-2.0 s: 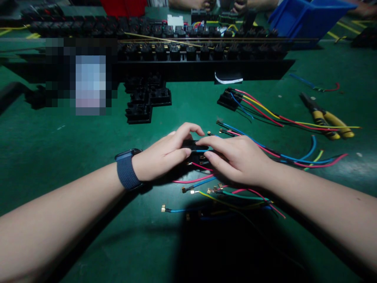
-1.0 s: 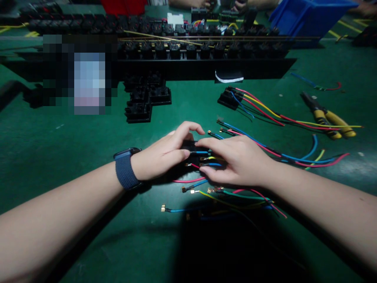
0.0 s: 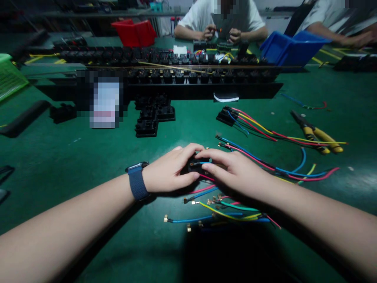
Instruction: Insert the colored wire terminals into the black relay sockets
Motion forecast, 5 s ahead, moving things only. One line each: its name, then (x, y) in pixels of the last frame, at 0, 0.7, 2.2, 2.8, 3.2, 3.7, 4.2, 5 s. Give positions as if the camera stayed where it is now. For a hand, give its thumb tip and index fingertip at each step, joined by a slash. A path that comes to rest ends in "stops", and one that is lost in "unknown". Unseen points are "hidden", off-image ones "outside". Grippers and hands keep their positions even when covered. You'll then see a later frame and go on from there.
black relay socket with colored wires: (196, 164) (189, 146) (222, 122) stops
black relay socket: (147, 128) (147, 128) (182, 150) (194, 160) (192, 161) (194, 162) stops
bunch of blue and red wires: (250, 156) (250, 156) (250, 156) (250, 156) (250, 156) (229, 152) (232, 133) (213, 134)
left hand: (201, 175)/(207, 157) (186, 146)/(188, 133) (187, 151)/(188, 134) (194, 166)/(205, 145) (193, 162)/(201, 142) (192, 163)/(205, 151) stops
right hand: (203, 167)/(193, 159) (209, 167)/(201, 147) (226, 146)/(216, 139) (219, 158)/(206, 149) (237, 136)/(226, 125) (232, 157)/(235, 158) (232, 139)/(232, 136) (231, 149)/(230, 148)

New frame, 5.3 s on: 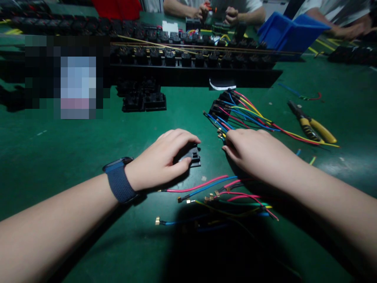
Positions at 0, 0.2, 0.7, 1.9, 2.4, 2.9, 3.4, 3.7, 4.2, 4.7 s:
black relay socket: (191, 156) (191, 156) (191, 158) (201, 170) (191, 153) (193, 168) (200, 162) (203, 165) stops
blue wire with brass terminal: (223, 138) (214, 152) (227, 156) (231, 115) (233, 123) (232, 124) (231, 129) (227, 130) (223, 139) (228, 154)
left hand: (189, 159)/(200, 145) (190, 159)/(200, 145) (194, 165)/(202, 143) (189, 174)/(211, 151) (188, 152)/(195, 136) (198, 177)/(205, 158) (196, 171)/(202, 150) (201, 173)/(202, 153) (198, 159)/(197, 154) (197, 159)/(197, 160)
right hand: (224, 146)/(230, 148) (220, 154)/(222, 157) (212, 149)/(208, 147) (217, 133)/(216, 131) (221, 125)/(216, 131) (218, 132)/(215, 132) (220, 141)/(216, 139) (215, 144)/(218, 138) (210, 149)/(214, 144) (208, 158)/(206, 151)

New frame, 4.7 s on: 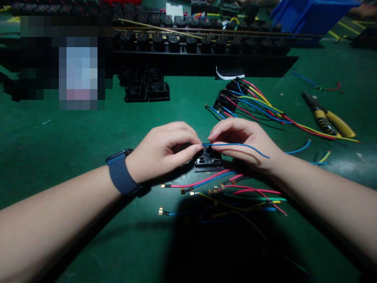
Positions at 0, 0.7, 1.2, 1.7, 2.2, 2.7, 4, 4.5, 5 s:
blue wire with brass terminal: (236, 145) (232, 147) (231, 161) (232, 161) (232, 162) (228, 167) stops

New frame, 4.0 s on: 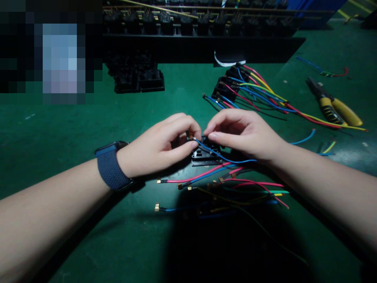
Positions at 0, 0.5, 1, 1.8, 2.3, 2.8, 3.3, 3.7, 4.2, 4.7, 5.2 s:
blue wire with brass terminal: (226, 160) (226, 159) (226, 159) (226, 160) (226, 160) (217, 162) (220, 153) (228, 135) (234, 124) (235, 121) (244, 131)
left hand: (199, 146)/(198, 143) (199, 147)/(199, 142) (200, 148)/(200, 142) (200, 148)/(199, 143) (200, 148)/(200, 143) (200, 148)/(200, 143) (199, 142)/(192, 139) (197, 136)/(190, 132) (203, 154)/(199, 143) (202, 158)/(200, 149) (200, 155)/(198, 151)
right hand: (206, 138)/(206, 137) (208, 137)/(207, 135) (208, 136)/(206, 135) (208, 134)/(207, 135) (208, 135)/(207, 135) (208, 135)/(207, 134) (208, 134)/(207, 134) (207, 148)/(203, 137) (208, 142)/(207, 138) (212, 142)/(212, 140) (215, 148)/(214, 145)

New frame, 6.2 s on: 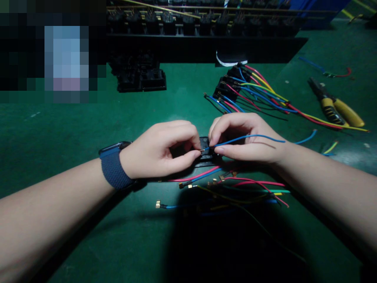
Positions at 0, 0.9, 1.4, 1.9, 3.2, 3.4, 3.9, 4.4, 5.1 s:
blue wire with brass terminal: (243, 137) (236, 127) (234, 124) (233, 121) (229, 123) (229, 121) (241, 126) (239, 125) (239, 131)
left hand: (200, 156)/(197, 156) (201, 157)/(195, 157) (201, 156)/(197, 156) (203, 155)/(197, 155) (203, 155)/(196, 155) (203, 155)/(196, 155) (202, 155)/(196, 155) (196, 147)/(192, 145) (196, 141)/(199, 138)
right hand: (214, 152)/(215, 147) (211, 146)/(212, 144) (210, 144)/(211, 143) (209, 143)/(209, 141) (209, 141)/(210, 140) (210, 142)/(209, 140) (212, 145)/(212, 144) (211, 142)/(212, 141) (213, 139)/(213, 140)

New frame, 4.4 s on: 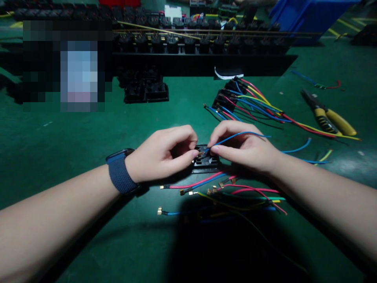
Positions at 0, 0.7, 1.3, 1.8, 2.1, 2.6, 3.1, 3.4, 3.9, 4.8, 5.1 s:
blue wire with brass terminal: (236, 135) (236, 140) (242, 147) (241, 149) (240, 158) (240, 161) (238, 161) (238, 162) (236, 161) (237, 158) (237, 157)
left hand: (197, 155)/(193, 153) (197, 149)/(199, 146) (196, 151)/(199, 149) (197, 159)/(199, 158) (198, 160)/(198, 160) (200, 159)/(203, 138) (203, 158)/(206, 143) (201, 157)/(204, 146) (205, 156)/(207, 150) (202, 157)/(205, 150) (202, 158)/(205, 150)
right hand: (211, 150)/(212, 149) (212, 147)/(212, 148) (216, 157)/(218, 157) (214, 159)/(216, 160) (215, 163)/(214, 167) (213, 164)/(212, 168) (211, 165)/(207, 168) (212, 166)/(207, 168) (211, 165)/(206, 167) (210, 163)/(204, 161) (211, 163)/(203, 162)

